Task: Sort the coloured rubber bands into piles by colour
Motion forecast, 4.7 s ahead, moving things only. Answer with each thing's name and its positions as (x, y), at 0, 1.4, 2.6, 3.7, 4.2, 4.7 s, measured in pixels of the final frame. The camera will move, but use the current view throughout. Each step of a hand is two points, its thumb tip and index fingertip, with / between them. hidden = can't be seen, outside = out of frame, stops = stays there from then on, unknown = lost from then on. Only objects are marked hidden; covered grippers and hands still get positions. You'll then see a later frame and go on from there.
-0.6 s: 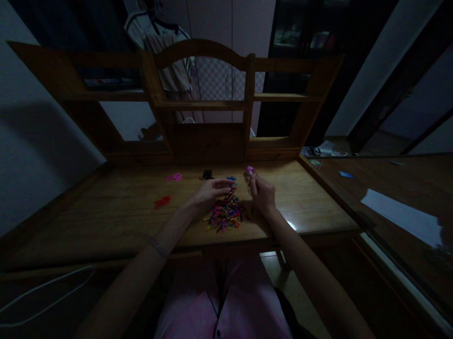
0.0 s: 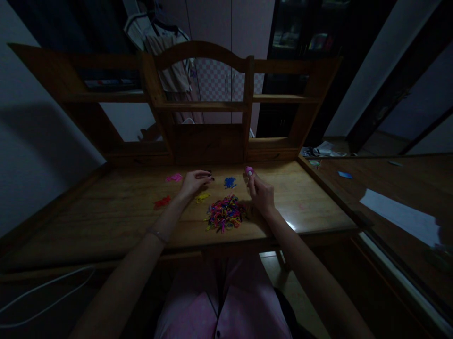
left hand: (214, 178)/(212, 175) (225, 204)/(226, 205) (232, 196)/(230, 195) (226, 205)/(224, 205) (224, 201)/(223, 201) (222, 202)/(226, 199)
right hand: (251, 180)/(247, 171) (249, 182)/(243, 179) (248, 182)/(245, 187) (248, 181)/(245, 187) (248, 181)/(245, 188) (248, 182)/(244, 184)

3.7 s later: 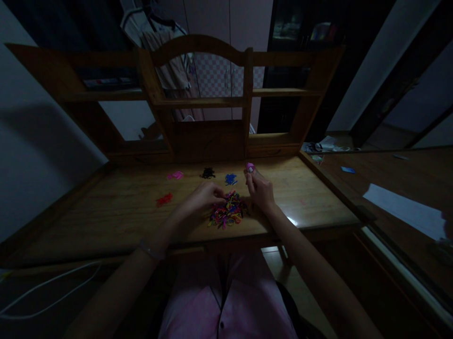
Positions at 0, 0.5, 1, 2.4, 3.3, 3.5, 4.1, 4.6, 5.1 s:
black rubber band: hidden hidden hidden (224, 193) (230, 185) (231, 185) (230, 185) (231, 185) (224, 182)
left hand: (227, 201)/(226, 201) (224, 197)/(224, 198) (223, 198)/(227, 195) (224, 195)/(226, 196) (227, 186)/(231, 186) (227, 185)/(231, 185) (229, 187)/(231, 186) (230, 186)/(232, 185) (221, 181)/(223, 181)
right hand: (249, 177)/(246, 183) (249, 178)/(246, 184) (249, 178)/(244, 181) (248, 177)/(245, 182) (233, 195)/(229, 192) (235, 193)/(230, 193) (236, 191)/(232, 187) (237, 188)/(233, 188) (244, 182)/(240, 181)

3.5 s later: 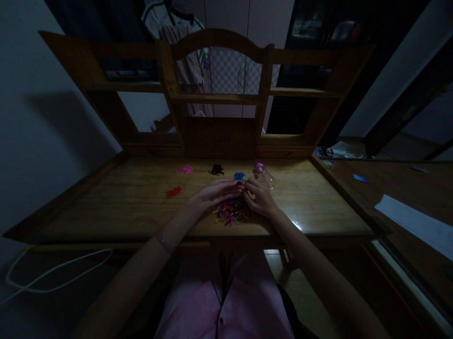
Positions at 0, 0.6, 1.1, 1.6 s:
right hand: (244, 192)/(239, 191) (246, 190)/(242, 186) (247, 187)/(242, 187) (255, 181)/(251, 180)

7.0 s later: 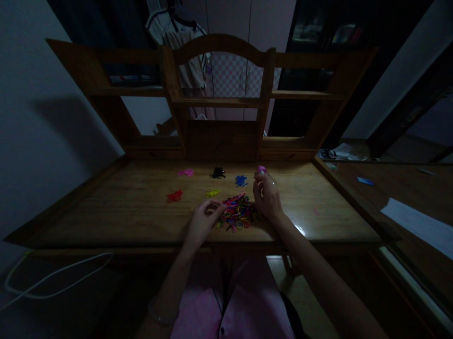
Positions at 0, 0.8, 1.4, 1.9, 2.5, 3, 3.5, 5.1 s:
black rubber band: hidden hidden hidden hidden (252, 214) (263, 212) (265, 209) (264, 206)
left hand: (226, 206)/(223, 208) (237, 216)/(233, 217) (223, 212)/(218, 211) (212, 207)/(211, 203) (211, 208)/(210, 206) (211, 208)/(210, 207) (212, 208)/(211, 207) (199, 222)/(198, 224)

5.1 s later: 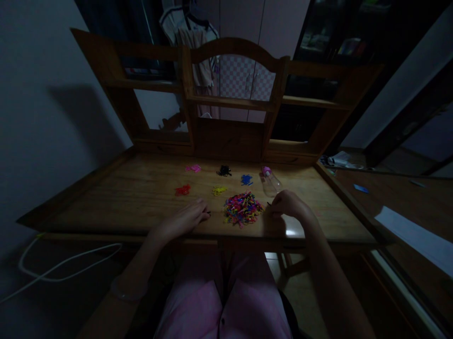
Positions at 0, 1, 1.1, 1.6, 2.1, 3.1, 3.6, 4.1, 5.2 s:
black rubber band: (269, 204) (226, 167) hidden hidden hidden hidden hidden hidden hidden
left hand: (208, 215)/(207, 217) (207, 190)/(208, 192) (205, 191)/(205, 194) (227, 196)/(229, 195) (238, 200)/(242, 197) (226, 220)/(226, 221) (220, 212)/(223, 212) (229, 207)/(230, 205) (218, 191)/(219, 190)
right hand: (274, 210)/(272, 211) (223, 163)/(226, 163) (226, 163)/(228, 165) (260, 174)/(256, 173) (265, 189)/(259, 186) (267, 191)/(263, 188) stops

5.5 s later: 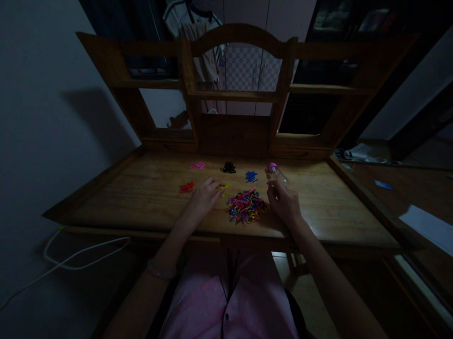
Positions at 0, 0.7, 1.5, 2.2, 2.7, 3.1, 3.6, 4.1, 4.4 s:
yellow rubber band: hidden hidden hidden hidden hidden hidden (249, 193) (249, 193) (225, 187)
left hand: (224, 190)/(227, 188) (250, 199)/(248, 199) (249, 194)/(245, 194) (222, 205)/(220, 201) (225, 207)/(222, 204) (240, 202)/(238, 200) (249, 195)/(249, 195) (248, 196)/(249, 196) (225, 188)/(226, 187)
right hand: (271, 189)/(267, 185) (271, 189)/(267, 185) (260, 192)/(259, 194) (262, 200)/(260, 201) (266, 198)/(265, 198) (259, 196)/(258, 198) (254, 197)/(252, 199) (256, 193)/(252, 192) (258, 197)/(255, 196)

